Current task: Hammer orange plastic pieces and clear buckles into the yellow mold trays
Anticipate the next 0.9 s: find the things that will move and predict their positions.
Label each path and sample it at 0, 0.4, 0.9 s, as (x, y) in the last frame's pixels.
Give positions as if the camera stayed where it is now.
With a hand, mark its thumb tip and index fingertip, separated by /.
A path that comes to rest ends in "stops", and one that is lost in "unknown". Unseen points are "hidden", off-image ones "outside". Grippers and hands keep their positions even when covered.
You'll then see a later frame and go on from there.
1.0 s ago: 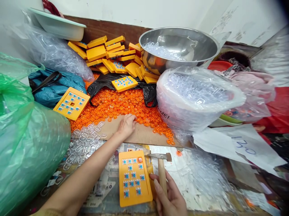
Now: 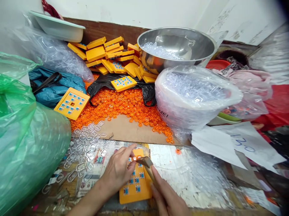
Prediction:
wooden-handled hammer: (151, 173) (146, 175) (163, 167)
left hand: (131, 159)/(136, 145) (130, 163)/(136, 143) (138, 125)/(137, 123)

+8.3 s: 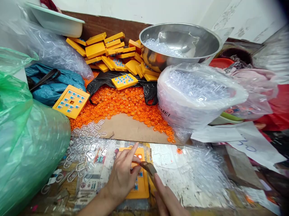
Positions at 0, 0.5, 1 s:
left hand: (135, 164)/(138, 141) (138, 163)/(143, 142) (142, 135)/(145, 131)

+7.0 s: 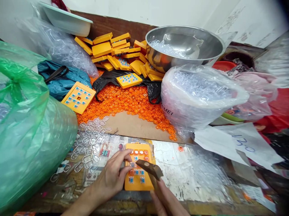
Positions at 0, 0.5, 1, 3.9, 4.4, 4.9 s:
wooden-handled hammer: hidden (154, 180) (171, 133) (147, 174) (160, 170) (171, 167)
yellow mold tray: (138, 167) (138, 167) (141, 168) (137, 158) stops
left hand: (127, 164)/(132, 152) (125, 161)/(132, 150) (141, 197)/(146, 156) (131, 164)/(133, 145) (130, 164)/(133, 146) (145, 127)/(148, 129)

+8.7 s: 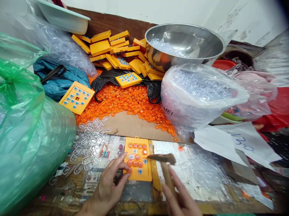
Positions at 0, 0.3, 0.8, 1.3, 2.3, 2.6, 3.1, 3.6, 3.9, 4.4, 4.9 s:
wooden-handled hammer: (167, 173) (164, 158) (161, 148) stops
clear plastic strip: hidden hidden hidden (171, 154) (136, 148) (135, 149) (135, 149) hidden hidden hidden hidden
left hand: (125, 169)/(126, 153) (125, 171)/(127, 155) (125, 173)/(127, 156) (127, 164)/(126, 148) (132, 148)/(133, 150) (132, 148)/(133, 149) (131, 148)/(131, 148) (142, 157)/(136, 148) (140, 160)/(139, 155) (151, 185)/(143, 154) (148, 176)/(138, 157)
right hand: (166, 179)/(167, 164) (163, 162)/(163, 152) (193, 174)/(183, 162) (171, 154)/(170, 152) (142, 149)/(139, 151) (141, 149)/(138, 152) (144, 151)/(139, 152) (145, 166)/(151, 149) (186, 174)/(183, 165) (159, 179)/(155, 171) (152, 176)/(153, 176)

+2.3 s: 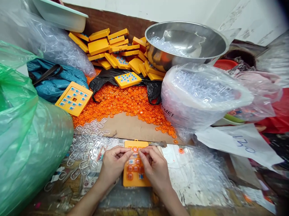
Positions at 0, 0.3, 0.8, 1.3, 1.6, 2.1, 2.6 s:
left hand: (131, 151)/(133, 153) (132, 151)/(132, 152) (131, 151)/(130, 152) (142, 162)/(135, 151) (140, 165)/(139, 158) (152, 193)/(143, 158) (148, 183)/(138, 161)
right hand: (142, 152)/(139, 155) (141, 152)/(138, 156) (144, 154)/(139, 156) (145, 171)/(151, 152) (187, 179)/(184, 168) (160, 185)/(155, 177) (152, 183)/(154, 182)

